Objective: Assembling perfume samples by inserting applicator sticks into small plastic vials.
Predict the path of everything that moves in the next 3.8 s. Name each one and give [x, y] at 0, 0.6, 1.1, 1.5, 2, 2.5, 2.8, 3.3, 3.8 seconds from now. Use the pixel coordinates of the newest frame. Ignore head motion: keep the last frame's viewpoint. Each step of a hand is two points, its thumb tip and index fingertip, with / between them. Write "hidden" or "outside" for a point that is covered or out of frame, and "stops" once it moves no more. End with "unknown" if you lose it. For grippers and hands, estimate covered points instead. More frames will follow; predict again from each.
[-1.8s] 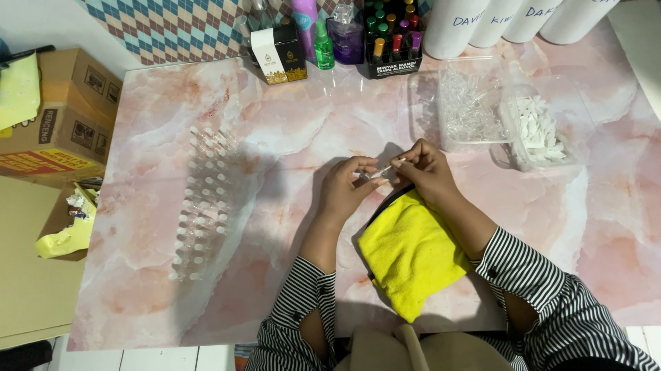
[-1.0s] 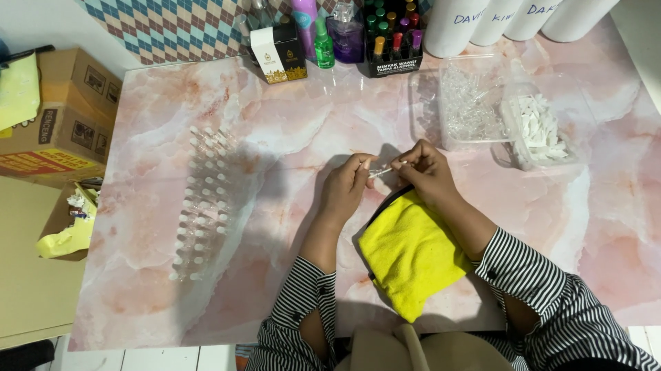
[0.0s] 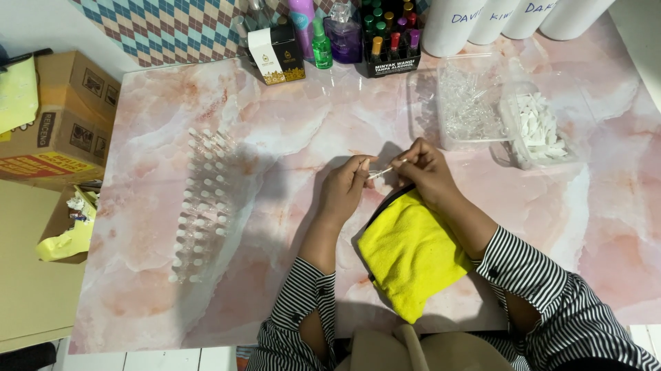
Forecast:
thin white swab stick: [388, 169] [389, 166] [397, 155] [389, 167] [389, 168] [399, 161] [401, 160] [392, 167] [397, 163]
left hand: [366, 163]/[377, 162] [376, 169]/[379, 162] [375, 167]/[378, 166] [383, 179]/[376, 165] [380, 175]/[377, 164] [383, 179]/[373, 164] [385, 180]/[379, 165] [376, 171]/[379, 164] [383, 179]/[377, 163]
right hand: [395, 163]/[404, 159] [395, 159]/[404, 156] [407, 149]/[417, 149] [396, 161]/[405, 158] [395, 161]/[403, 158] [406, 151]/[417, 150] [408, 150]/[419, 149] [398, 158]/[410, 156] [401, 155]/[411, 155]

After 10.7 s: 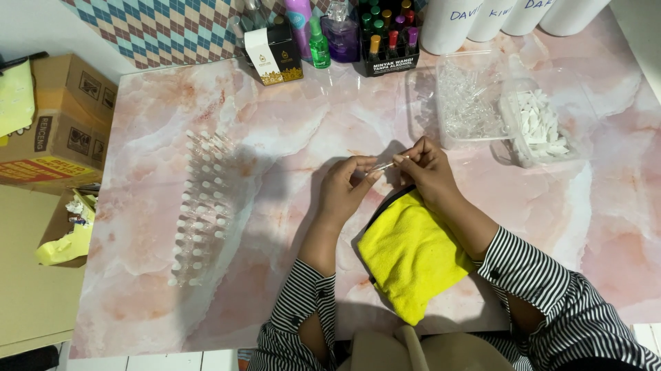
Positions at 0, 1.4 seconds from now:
small clear vial: [374, 170] [355, 153]
left hand: [382, 175]/[379, 163] [357, 158]/[358, 144]
right hand: [396, 157]/[406, 158] [367, 236]/[369, 231]

